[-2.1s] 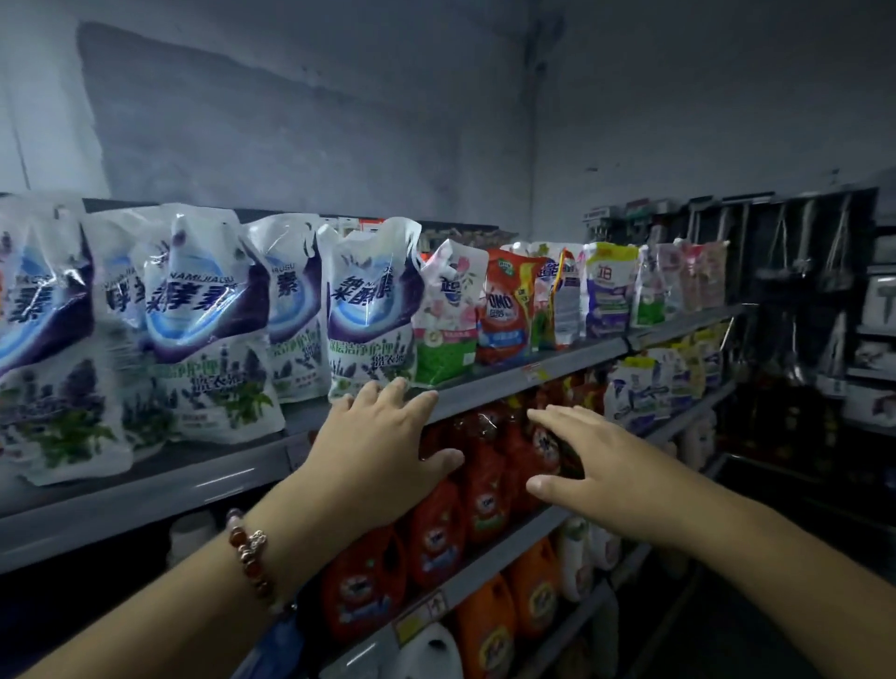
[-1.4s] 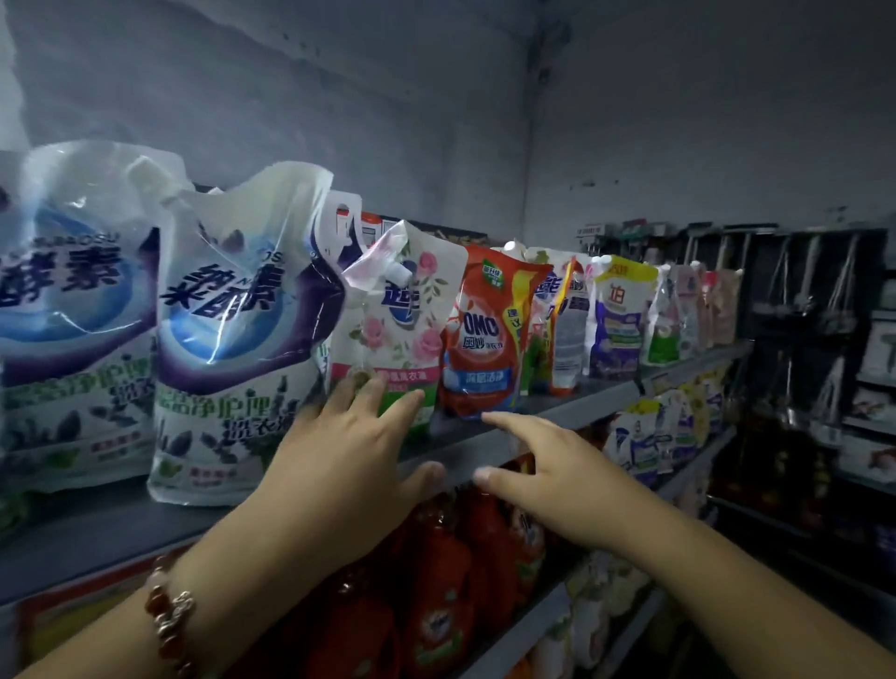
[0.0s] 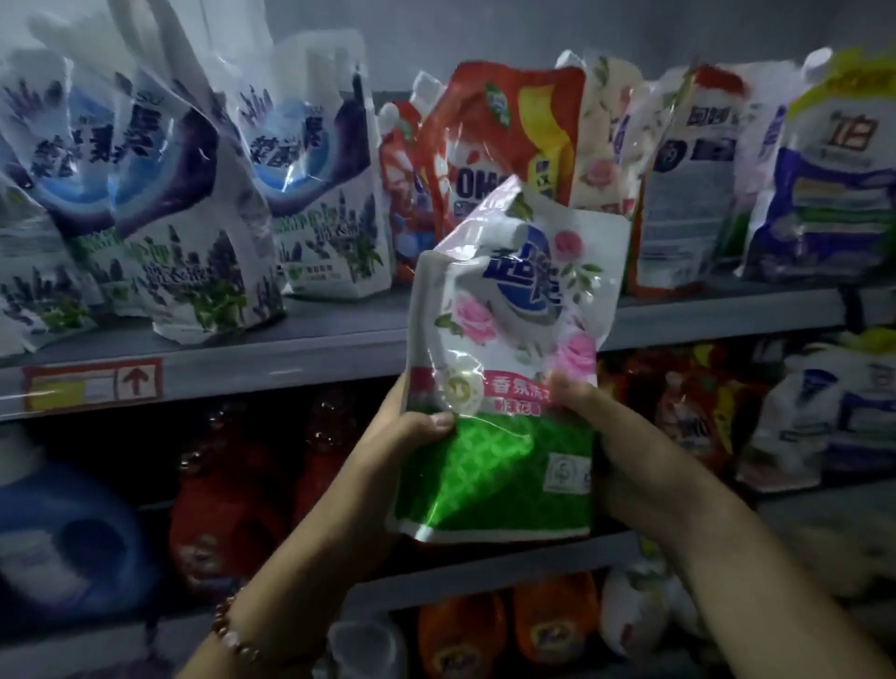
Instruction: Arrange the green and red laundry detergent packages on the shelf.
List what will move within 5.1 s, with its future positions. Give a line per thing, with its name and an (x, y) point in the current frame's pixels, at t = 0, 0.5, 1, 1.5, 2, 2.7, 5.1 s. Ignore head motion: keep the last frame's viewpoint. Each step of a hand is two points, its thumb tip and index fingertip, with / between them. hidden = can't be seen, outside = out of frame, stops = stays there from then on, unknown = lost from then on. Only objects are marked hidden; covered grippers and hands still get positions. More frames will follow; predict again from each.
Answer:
white and green rose-print detergent pouch: (507, 371) (661, 514) (609, 509) (552, 526) (574, 456) (538, 232) (74, 189)
red OMO detergent pouch with white back label: (686, 182) (686, 182) (686, 182) (686, 182) (686, 182) (683, 180) (365, 98)
left hand: (447, 457)/(460, 404) (733, 572)/(660, 413) (594, 531)/(595, 492) (490, 554)/(513, 571) (563, 495)/(540, 457) (534, 275)/(515, 248) (66, 249)/(67, 242)

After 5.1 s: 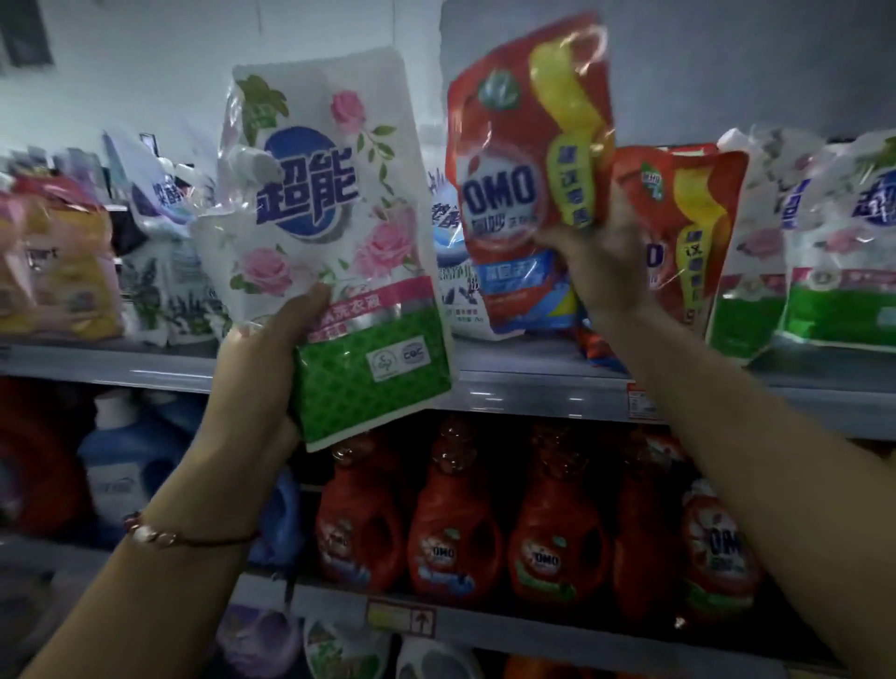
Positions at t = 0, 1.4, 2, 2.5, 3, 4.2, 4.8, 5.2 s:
white and green rose-print detergent pouch: (336, 252) (780, 240) outside outside outside (895, 258) stops
red OMO detergent pouch: (679, 238) (679, 238) (679, 238) (679, 238) (679, 238) (679, 238) (666, 257) (657, 259)
red OMO detergent pouch with white back label: (532, 182) (497, 268) stops
left hand: (329, 292)/(325, 285) (740, 267)/(720, 242) outside/(887, 237) outside/(889, 151) (825, 141)/(851, 143) (796, 167)/(745, 132) (642, 151)/(604, 176) (650, 149)/(612, 173)
right hand: (563, 183)/(575, 153) (861, 214)/(838, 223) outside outside outside (888, 161)/(872, 89) (698, 159)/(706, 170) (711, 158)/(734, 172)

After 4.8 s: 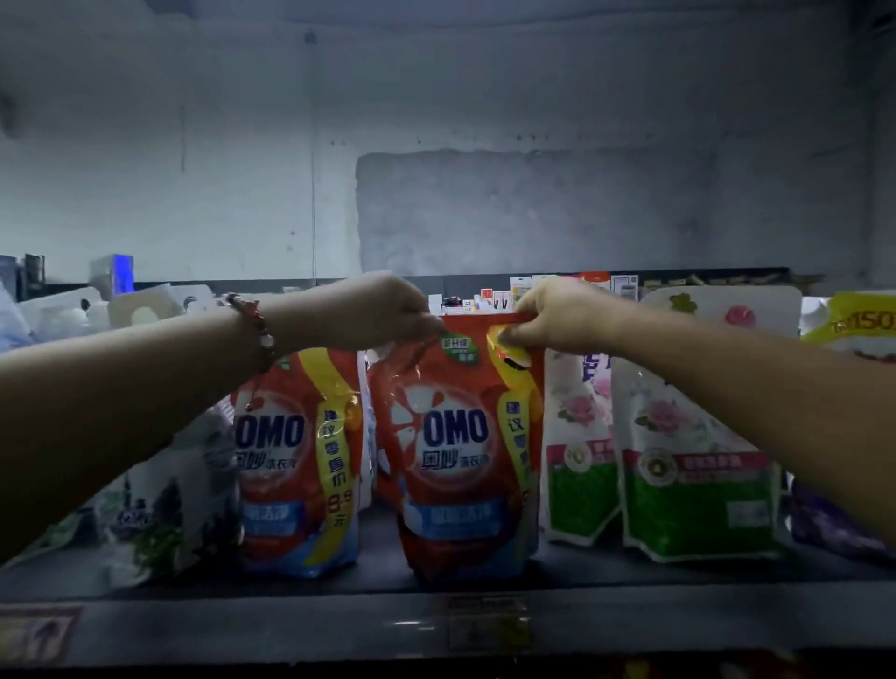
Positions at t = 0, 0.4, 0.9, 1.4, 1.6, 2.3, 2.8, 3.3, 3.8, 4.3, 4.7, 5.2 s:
red OMO detergent pouch with white back label: (294, 455) (294, 455) (294, 455) (294, 455) (297, 443) (318, 446) (335, 433) (334, 443) stops
white and purple lavender detergent pouch: (165, 483) (165, 483) (165, 483) (165, 483) (165, 483) (165, 483) (165, 483) (165, 483) (155, 423) (213, 420) (209, 432) (228, 418)
left hand: (441, 327)/(413, 347) (450, 324)/(421, 344) (460, 311)/(437, 343) (340, 374)/(359, 304) (306, 378)/(298, 358) (360, 332)/(351, 332) (321, 381)/(326, 308) (121, 457)/(113, 407) (144, 512)/(132, 441) (156, 509)/(137, 419) (143, 524)/(135, 424) (141, 527)/(134, 452)
right hand: (494, 335)/(509, 342) (504, 335)/(531, 346) (511, 488)/(523, 497) (421, 482)/(424, 423) (294, 513)/(352, 432) (216, 543)/(318, 436) (267, 540)/(346, 444) (160, 561)/(243, 443) (72, 522)/(168, 405) (138, 468)/(262, 401) (92, 358)/(122, 268) (175, 296)/(217, 300)

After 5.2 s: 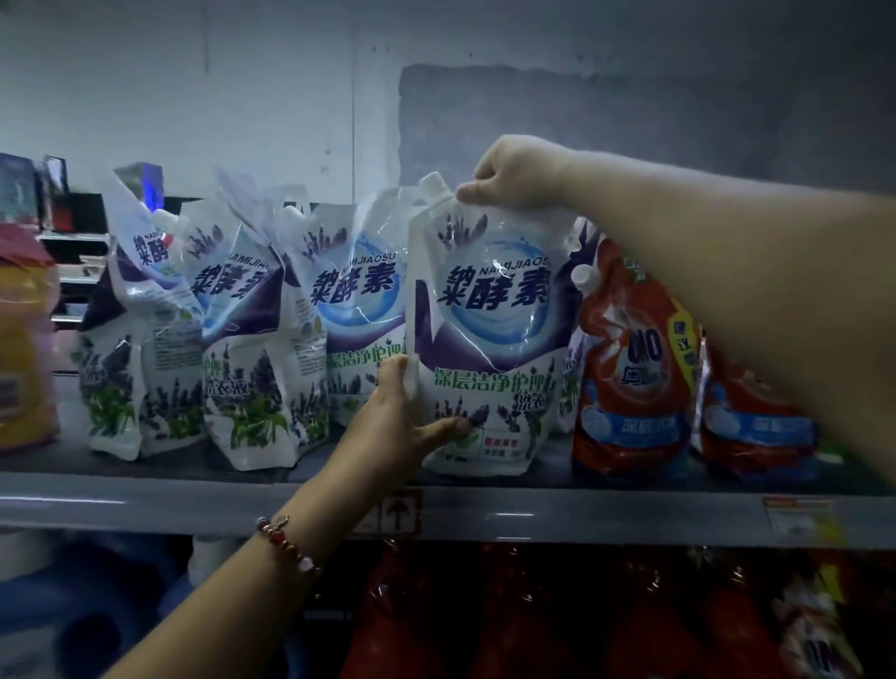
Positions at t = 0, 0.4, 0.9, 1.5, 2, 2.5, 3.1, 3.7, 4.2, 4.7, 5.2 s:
white and purple lavender detergent pouch: (493, 329) (496, 331) (493, 358) stops
white and purple lavender detergent pouch: (255, 325) (255, 325) (255, 325) (285, 318) (312, 320) (334, 323) (322, 324) stops
white and purple lavender detergent pouch: (140, 322) (140, 322) (140, 322) (140, 322) (140, 322) (140, 322) (140, 322) (145, 308) (183, 317) (201, 313) (190, 313)
left hand: (476, 424)/(421, 356) (466, 410)/(407, 320) (245, 385)/(189, 321) (234, 409)/(222, 340) (293, 430)/(222, 302) (320, 432)/(249, 299) (242, 420)/(209, 306) (139, 378)/(56, 318) (118, 381)/(58, 300) (141, 401)/(150, 349) (111, 393)/(85, 322)
right hand: (457, 196)/(476, 206) (465, 195)/(481, 171) (232, 284)/(222, 178) (302, 204)/(323, 221) (302, 199)/(326, 181) (303, 184)/(310, 179) (300, 181)/(316, 191) (13, 175)/(99, 165) (141, 180)/(174, 175) (128, 181)/(143, 189) (144, 175)/(148, 173)

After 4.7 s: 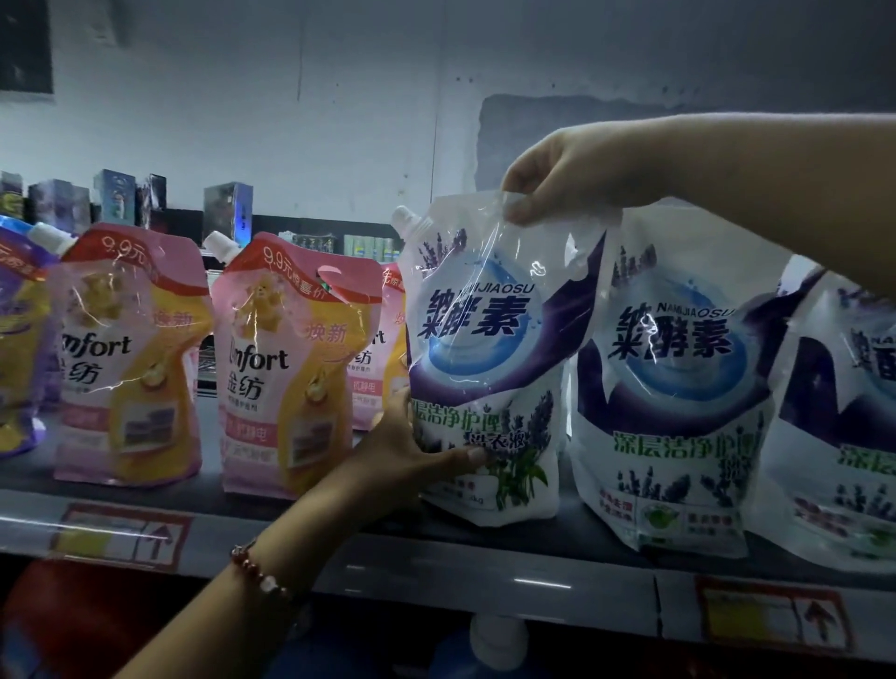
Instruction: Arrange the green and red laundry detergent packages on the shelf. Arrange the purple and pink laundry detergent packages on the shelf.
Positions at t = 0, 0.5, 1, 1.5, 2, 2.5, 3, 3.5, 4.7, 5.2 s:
white and purple lavender detergent pouch: (493, 357) (484, 357) (469, 358) (473, 345) (473, 345) hidden hidden hidden hidden hidden
left hand: (484, 460)/(446, 394) (464, 450)/(409, 366) (472, 464)/(407, 350) (483, 501)/(463, 381) outside outside outside outside outside unknown
right hand: (503, 220)/(504, 228) (514, 214)/(507, 212) (515, 240)/(508, 185) (662, 450)/(636, 341) outside outside outside outside unknown

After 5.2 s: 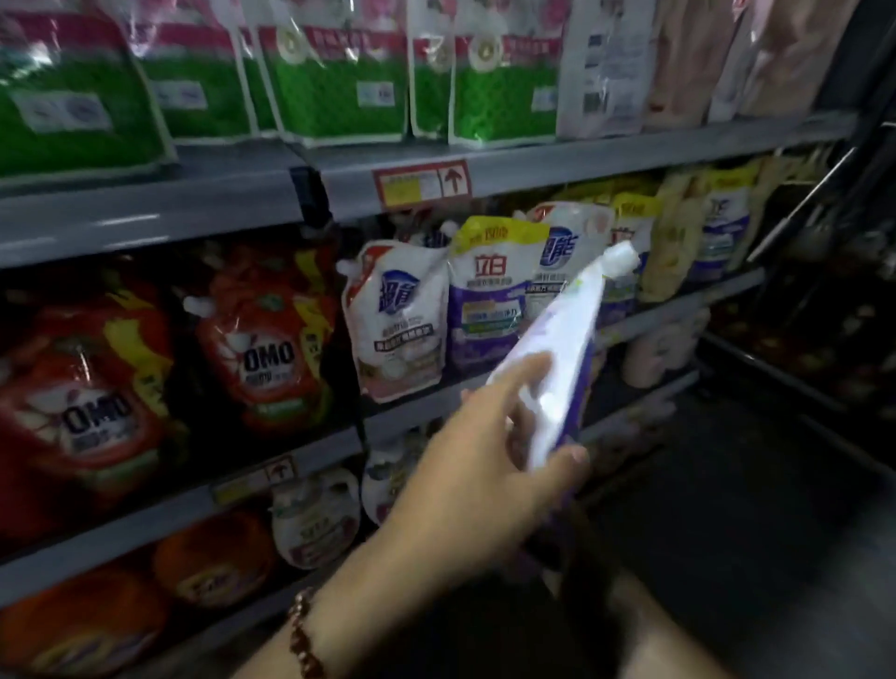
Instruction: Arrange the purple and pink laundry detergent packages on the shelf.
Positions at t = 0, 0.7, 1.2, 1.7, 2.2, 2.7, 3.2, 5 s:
purple and white detergent pouch with yellow top: (560, 378) (517, 409) (498, 425) (575, 336) (555, 63) outside (446, 15) hidden
white and green rose-print pouch with pale pink back: (609, 67) (609, 67) (609, 67) (609, 67) (609, 67) (609, 67) (649, 5) hidden
left hand: (590, 452)/(559, 349) (521, 438)/(510, 413) (489, 446)/(519, 450) (548, 371)/(546, 354) (579, 94)/(586, 65) (519, 26)/(505, 12) (500, 38)/(488, 18) unknown

